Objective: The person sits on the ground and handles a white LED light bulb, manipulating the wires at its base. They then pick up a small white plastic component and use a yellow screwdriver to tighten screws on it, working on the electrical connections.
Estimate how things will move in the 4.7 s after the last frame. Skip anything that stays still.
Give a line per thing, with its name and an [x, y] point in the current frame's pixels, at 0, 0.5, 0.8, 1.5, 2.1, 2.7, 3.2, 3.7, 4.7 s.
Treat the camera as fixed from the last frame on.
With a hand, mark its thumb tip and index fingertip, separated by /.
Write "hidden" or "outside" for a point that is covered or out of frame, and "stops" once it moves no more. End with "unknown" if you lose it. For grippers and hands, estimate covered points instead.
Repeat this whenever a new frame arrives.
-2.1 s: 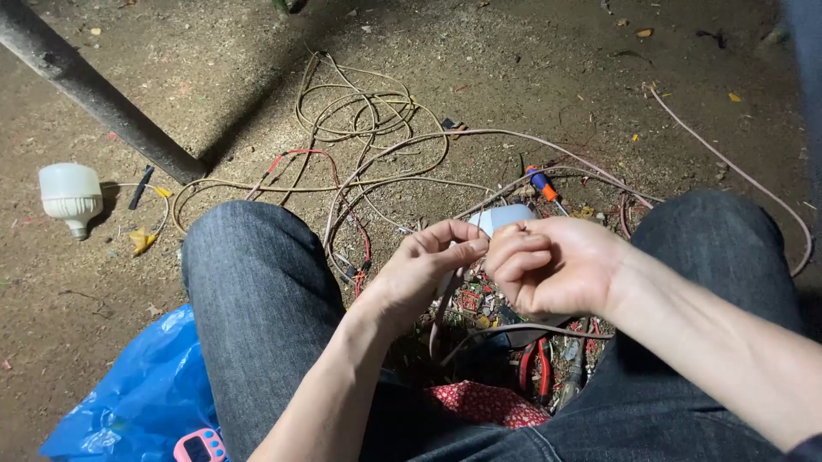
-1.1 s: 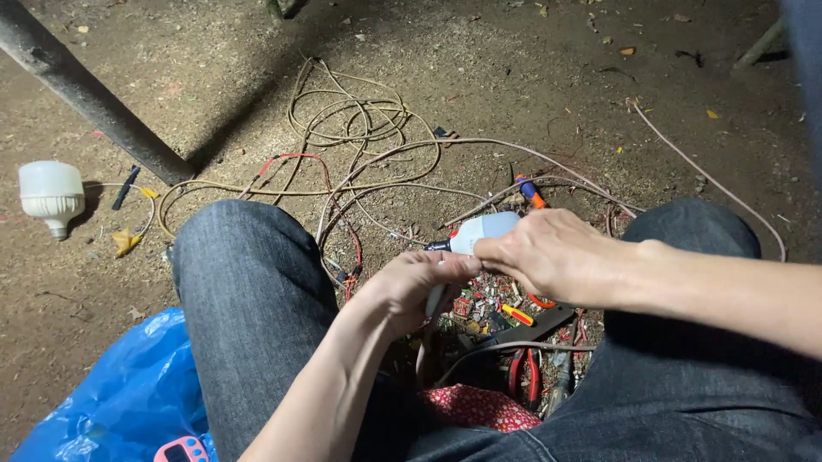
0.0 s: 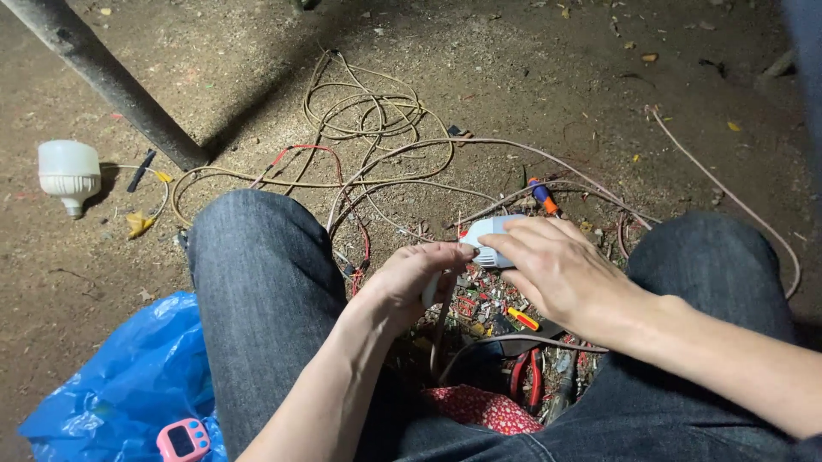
pinkish-grey electrical cable with stripped end: [443, 314] [445, 314] [441, 311] [444, 307] [447, 325] [446, 315] [460, 313] [432, 312] [448, 312]
left hand: [462, 254]/[469, 257] [481, 259]/[476, 267] [484, 259]/[478, 260] [487, 261]/[484, 257] [474, 267]/[473, 268] [487, 275]/[484, 270] [498, 268]/[502, 265] [443, 241]/[454, 243] [490, 265]/[486, 269]
right hand: [511, 277]/[484, 238] [506, 253]/[510, 288] [511, 245]/[507, 250] [527, 244]/[527, 223] [490, 271]/[476, 260] [494, 270]/[517, 282] [525, 255]/[566, 248] [711, 85]/[716, 103] [516, 247]/[521, 244]

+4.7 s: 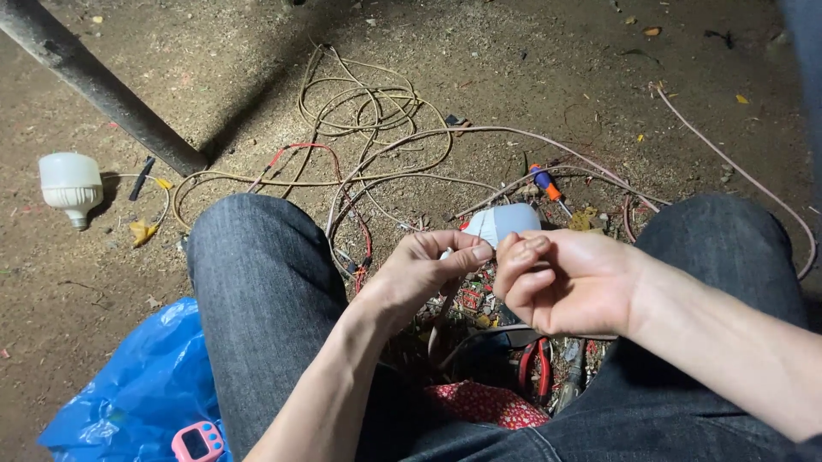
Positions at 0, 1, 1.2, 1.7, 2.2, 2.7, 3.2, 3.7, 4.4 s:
pinkish-grey electrical cable with stripped end: [446, 305] [437, 308] [434, 305] [425, 305] [433, 306] [435, 299] [439, 301] [445, 305] [437, 304]
left hand: [486, 256]/[483, 259] [474, 262]/[477, 266] [470, 254]/[472, 256] [439, 241]/[452, 244] [464, 254]/[464, 256] [473, 246]/[478, 237] [462, 253]/[449, 239] [474, 260]/[457, 242] [480, 256]/[478, 265]
right hand: [513, 236]/[517, 232] [515, 262]/[526, 283] [515, 243]/[528, 241] [518, 222]/[499, 183] [488, 238]/[490, 248] [497, 228]/[526, 224] [492, 241]/[486, 219] [486, 249]/[490, 256] [500, 242]/[504, 262]

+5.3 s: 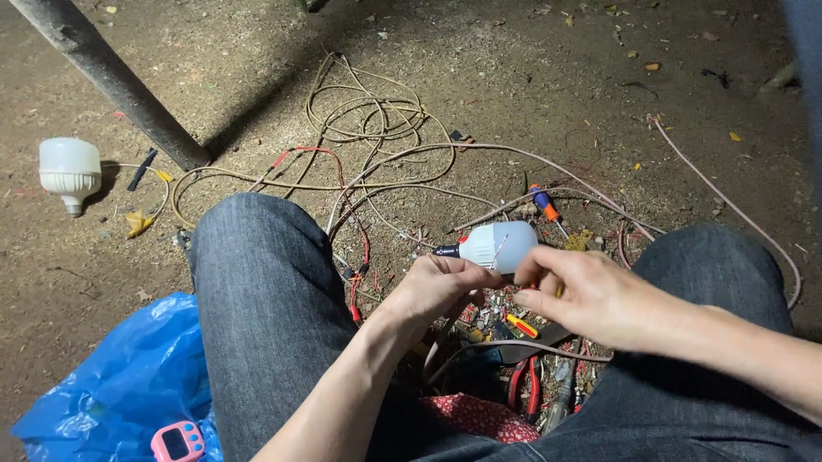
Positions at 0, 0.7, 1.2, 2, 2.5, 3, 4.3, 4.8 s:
pinkish-grey electrical cable with stripped end: [448, 323] [453, 319] [453, 328] [415, 303] [442, 323] [445, 315] [410, 312] [424, 314]
left hand: [498, 279]/[491, 292] [501, 275]/[507, 273] [496, 273]/[495, 284] [456, 244]/[464, 250] [483, 268]/[486, 274] [500, 271]/[499, 265] [441, 221]/[443, 235] [447, 227]/[453, 238]
right hand: [530, 293]/[527, 289] [535, 264]/[555, 258] [531, 283]/[557, 299] [732, 169]/[706, 110] [509, 274]/[523, 269] [511, 269]/[517, 292] [671, 183]/[696, 173] [486, 220]/[486, 218]

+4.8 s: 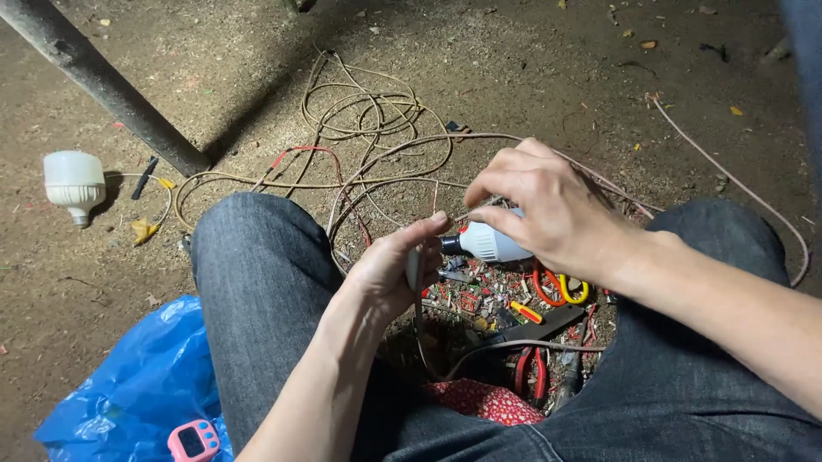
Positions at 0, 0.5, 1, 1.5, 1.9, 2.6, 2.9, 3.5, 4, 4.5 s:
pinkish-grey electrical cable with stripped end: [419, 308] [420, 304] [431, 301] [429, 310] [441, 309] [432, 322] [436, 327] [443, 320] [463, 328] [464, 321]
left hand: [438, 219]/[445, 231] [454, 228]/[465, 229] [486, 244]/[486, 241] [475, 244]/[472, 253] [495, 257]/[489, 266] [484, 260]/[489, 265] [488, 279]/[490, 283] [492, 273]/[498, 275] [500, 260]/[488, 276] [491, 256]/[481, 270]
right hand: [475, 211]/[476, 209] [487, 219]/[492, 224] [513, 229]/[516, 229] [512, 250]/[498, 216] [525, 260]/[521, 288] [622, 255]/[597, 256] [529, 284]/[532, 286] [535, 265]/[561, 270] [543, 251]/[541, 247] [533, 248]/[521, 236]

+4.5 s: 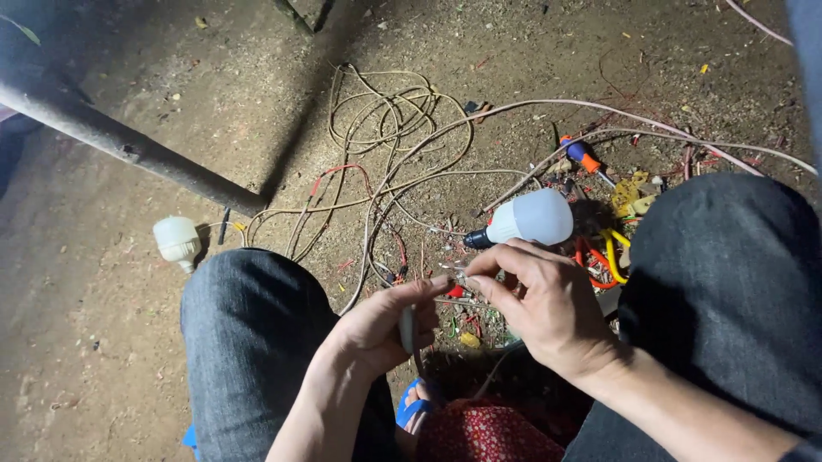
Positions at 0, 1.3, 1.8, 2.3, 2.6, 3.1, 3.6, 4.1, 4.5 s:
pinkish-grey electrical cable with stripped end: [417, 357] [390, 350] [388, 346] [381, 339] [384, 341] [392, 344] [396, 344] [395, 344] [390, 340]
left hand: [442, 283]/[434, 298] [448, 286]/[441, 294] [437, 280]/[427, 298] [432, 279]/[424, 293] [421, 274]/[416, 292] [448, 292]/[439, 300] [444, 282]/[444, 287] [426, 267]/[425, 279] [419, 262]/[423, 273]
right hand: [478, 276]/[465, 265] [464, 291]/[468, 308] [455, 282]/[460, 304] [453, 279]/[483, 273] [499, 231]/[489, 206] [465, 299]/[466, 321] [482, 277]/[483, 263] [455, 277]/[441, 265] [454, 257]/[450, 264]

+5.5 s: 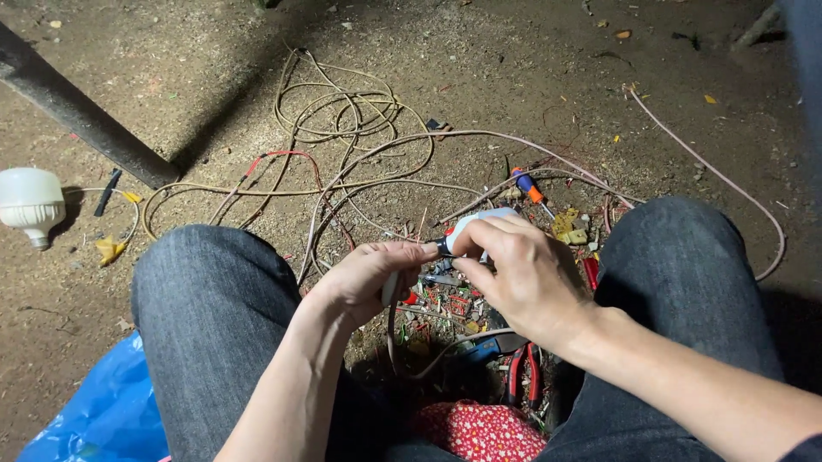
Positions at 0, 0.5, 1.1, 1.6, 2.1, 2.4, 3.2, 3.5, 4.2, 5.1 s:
pinkish-grey electrical cable with stripped end: [392, 318] [391, 321] [383, 312] [380, 317] [379, 324] [380, 324] [382, 322] [368, 306] [390, 319] [367, 307]
left hand: [430, 251]/[424, 262] [428, 251]/[422, 264] [429, 246]/[428, 255] [438, 263]/[432, 270] [425, 251]/[414, 268] [428, 253]/[412, 270] [441, 265]/[434, 276] [406, 238]/[407, 249] [431, 240]/[433, 246] [378, 206]/[386, 213]
right hand: [459, 258]/[453, 257] [463, 253]/[459, 260] [462, 261]/[461, 266] [466, 268]/[463, 277] [447, 272]/[434, 251] [452, 259]/[447, 265] [461, 262]/[469, 291] [521, 240]/[520, 256] [459, 236]/[457, 242] [492, 189]/[489, 173]

